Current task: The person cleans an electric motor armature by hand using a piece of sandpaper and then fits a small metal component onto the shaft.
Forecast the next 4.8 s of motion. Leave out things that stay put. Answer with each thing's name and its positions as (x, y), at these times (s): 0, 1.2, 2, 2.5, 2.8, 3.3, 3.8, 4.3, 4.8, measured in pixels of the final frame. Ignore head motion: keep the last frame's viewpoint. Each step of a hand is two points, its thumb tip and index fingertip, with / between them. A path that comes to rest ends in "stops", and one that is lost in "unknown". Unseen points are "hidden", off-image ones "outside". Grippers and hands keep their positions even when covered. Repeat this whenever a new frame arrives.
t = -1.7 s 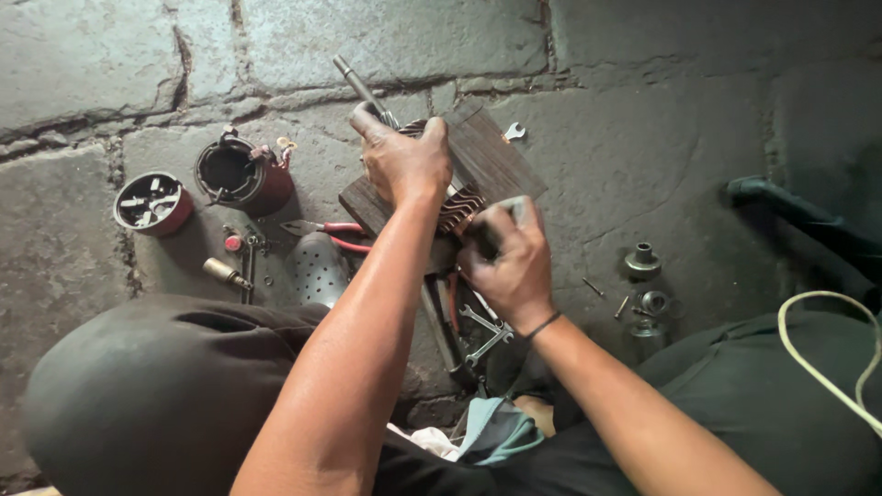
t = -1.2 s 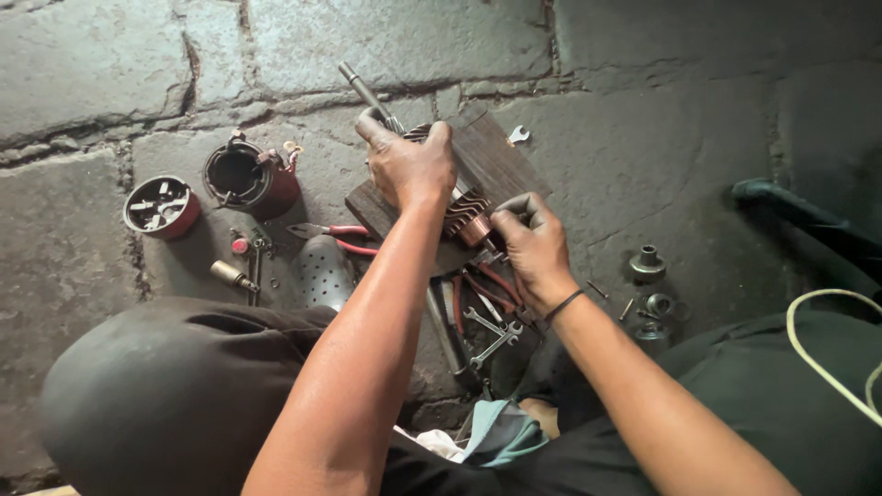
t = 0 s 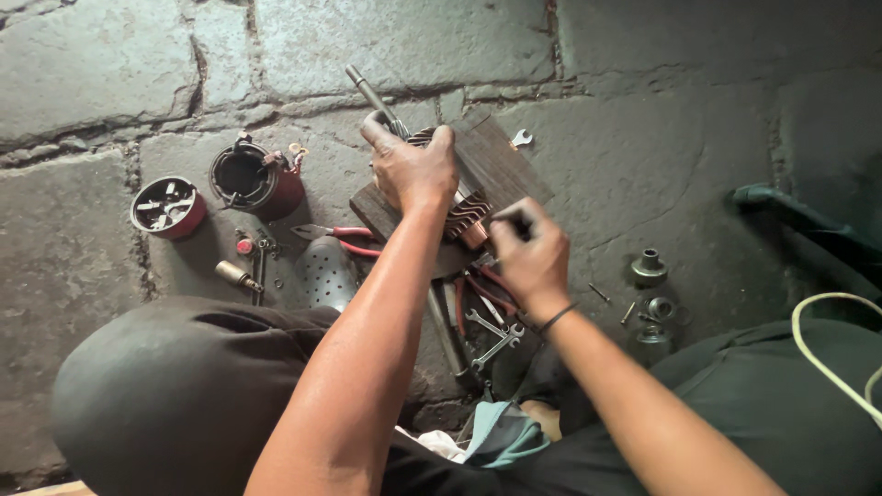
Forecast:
dark gray piece of sandpaper: (506, 230) (495, 241) (504, 235) (487, 239) (494, 234) (502, 235) (485, 246) (497, 233) (484, 244)
right hand: (498, 223)/(498, 220) (485, 238)/(489, 233) (491, 213)/(492, 212) (490, 232)/(491, 223) (487, 229)/(490, 221) (492, 217)/(490, 215) (479, 241)/(485, 230) (487, 218)/(487, 212) (483, 238)/(486, 227)

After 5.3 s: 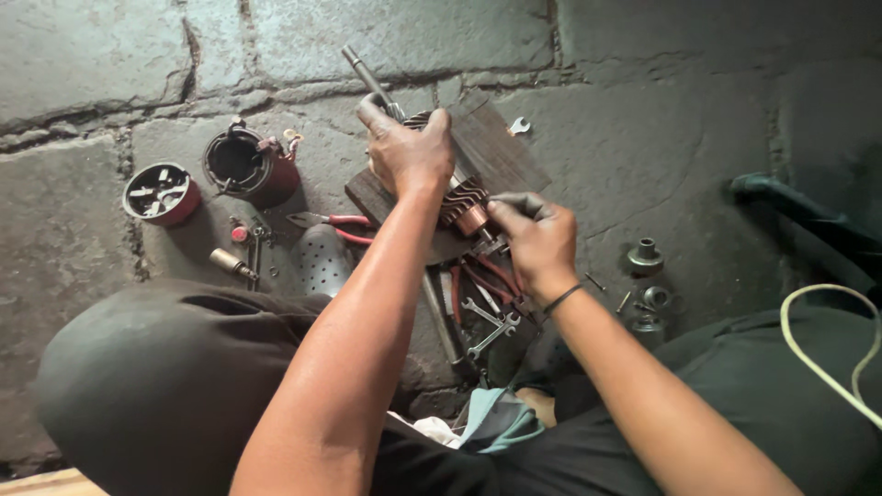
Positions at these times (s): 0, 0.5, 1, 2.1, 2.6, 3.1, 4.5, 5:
motor armature with copper windings and steel shaft: (442, 161) (440, 159) (440, 165) (433, 165) (434, 163) (439, 163) (521, 169) (447, 173)
dark gray piece of sandpaper: (500, 222) (492, 228) (520, 224) (522, 257) (512, 255) (519, 180) hidden (506, 176)
left hand: (436, 111)/(374, 99) (434, 107)/(374, 96) (434, 111)/(377, 102) (426, 115)/(374, 102) (427, 116)/(373, 103) (432, 111)/(372, 101) (524, 116)/(465, 108) (445, 118)/(390, 115)
right hand: (491, 205)/(489, 199) (489, 218)/(489, 209) (510, 211)/(508, 193) (538, 270)/(481, 229) (531, 257)/(485, 218) (538, 183)/(543, 150) (437, 155)/(448, 144) (421, 240)/(425, 229)

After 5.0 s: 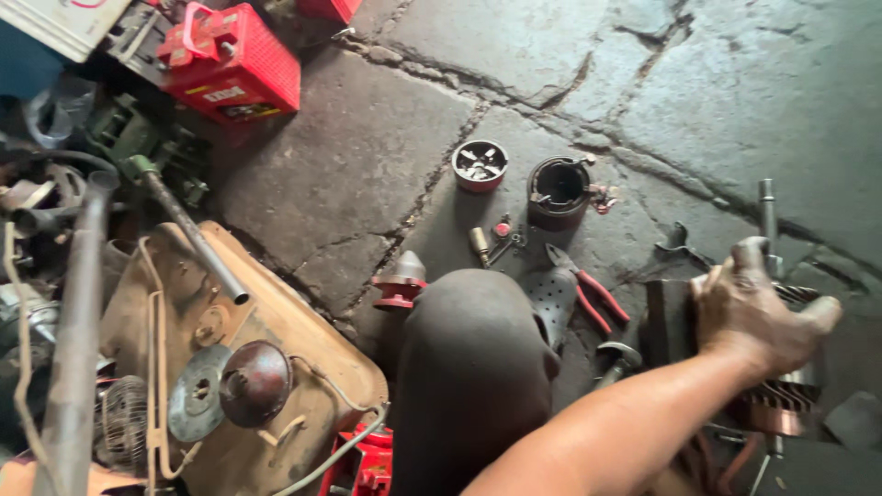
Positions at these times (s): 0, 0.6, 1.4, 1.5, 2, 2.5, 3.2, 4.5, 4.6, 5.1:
motor armature with copper windings and steel shaft: (780, 344) (777, 334) (763, 321) (764, 320) (765, 319) (765, 318) (765, 316) (772, 318) stops
flat metal scraper blade: hidden hidden (856, 445) (856, 445) (827, 432) stops
left hand: (834, 301)/(755, 253) (832, 294)/(749, 226) (809, 276)/(744, 227) (809, 277)/(745, 229) (809, 277)/(747, 231) (809, 278)/(749, 230) (809, 276)/(749, 228) (820, 274)/(751, 230) stops
right hand: (654, 358)/(661, 349) (671, 467)/(662, 445) (839, 451)/(862, 410) (841, 453)/(859, 409) (817, 441)/(842, 397) (809, 437)/(838, 402) (808, 436)/(836, 398) (813, 435)/(845, 399) (814, 437)/(846, 405) (814, 444)/(848, 413)

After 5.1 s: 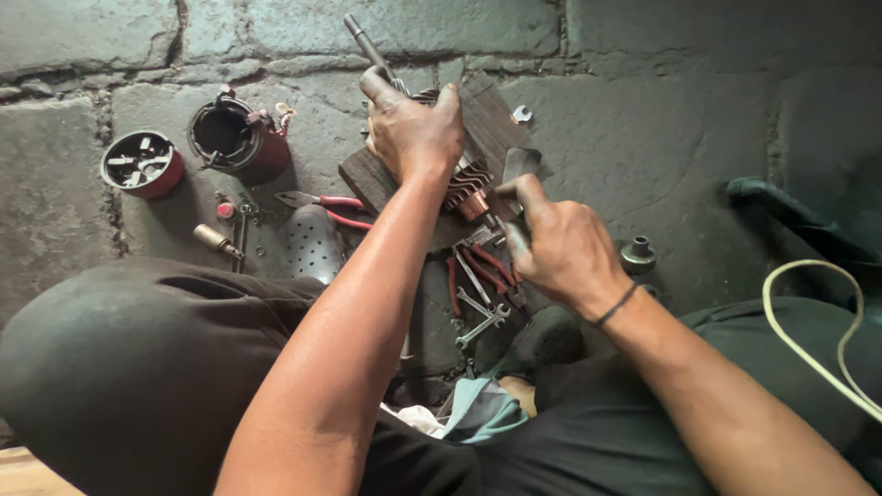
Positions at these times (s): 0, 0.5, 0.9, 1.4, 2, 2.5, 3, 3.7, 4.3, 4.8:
left hand: (448, 86)/(379, 76) (447, 87)/(379, 76) (446, 87)/(380, 76) (446, 87)/(380, 74) (444, 87)/(380, 75) (438, 93)/(374, 80) (438, 93)/(374, 79) (431, 98)/(378, 81) stops
right hand: (509, 226)/(509, 188) (505, 220)/(502, 182) (504, 218)/(495, 175) (508, 217)/(500, 178) (497, 212)/(485, 174) (507, 208)/(500, 171) (499, 215)/(489, 178) (506, 212)/(496, 177) (500, 218)/(488, 184) (500, 219)/(486, 184)

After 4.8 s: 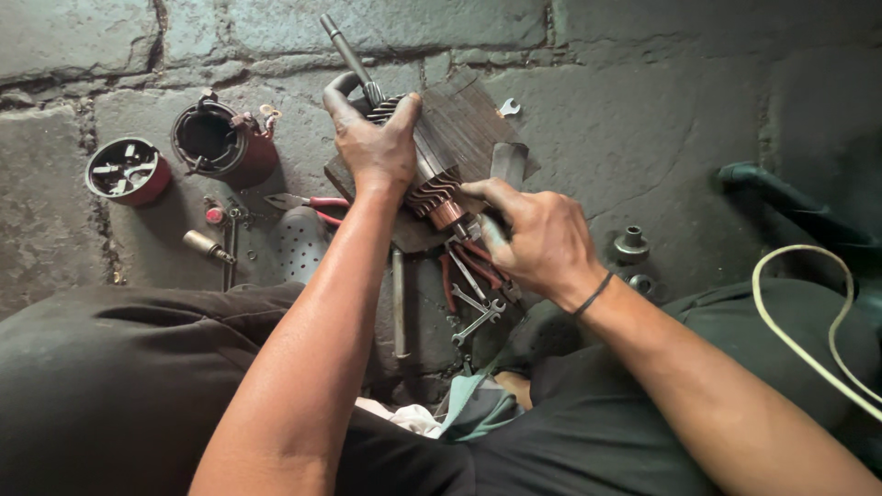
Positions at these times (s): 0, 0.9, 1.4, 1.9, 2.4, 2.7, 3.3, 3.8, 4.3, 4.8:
flat metal scraper blade: (481, 211) (507, 206) (494, 209) (512, 204) (498, 211) (508, 211) (498, 216) (519, 203) (508, 212) (488, 213)
right hand: (482, 219)/(466, 184) (495, 211)/(489, 179) (491, 216)/(479, 183) (498, 210)/(503, 175) (483, 218)/(491, 188) (488, 218)/(497, 192) (479, 219)/(494, 196) (495, 210)/(514, 189) (523, 180)/(512, 203) (495, 231)/(490, 188)

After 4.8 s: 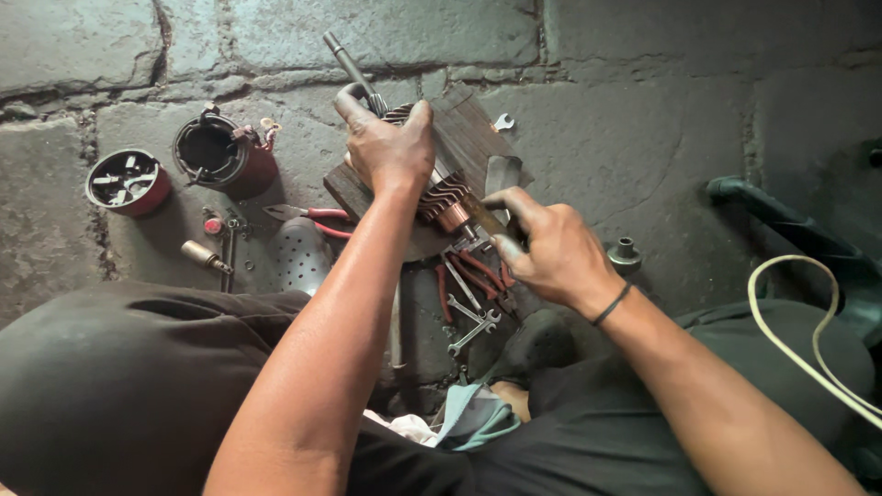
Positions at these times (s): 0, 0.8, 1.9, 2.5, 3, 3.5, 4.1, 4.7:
right hand: (497, 240)/(492, 199) (504, 242)/(495, 202) (503, 241)/(497, 206) (498, 249)/(495, 213) (493, 241)/(491, 204) (504, 248)/(503, 213) (502, 251)/(502, 214) (501, 246)/(500, 205)

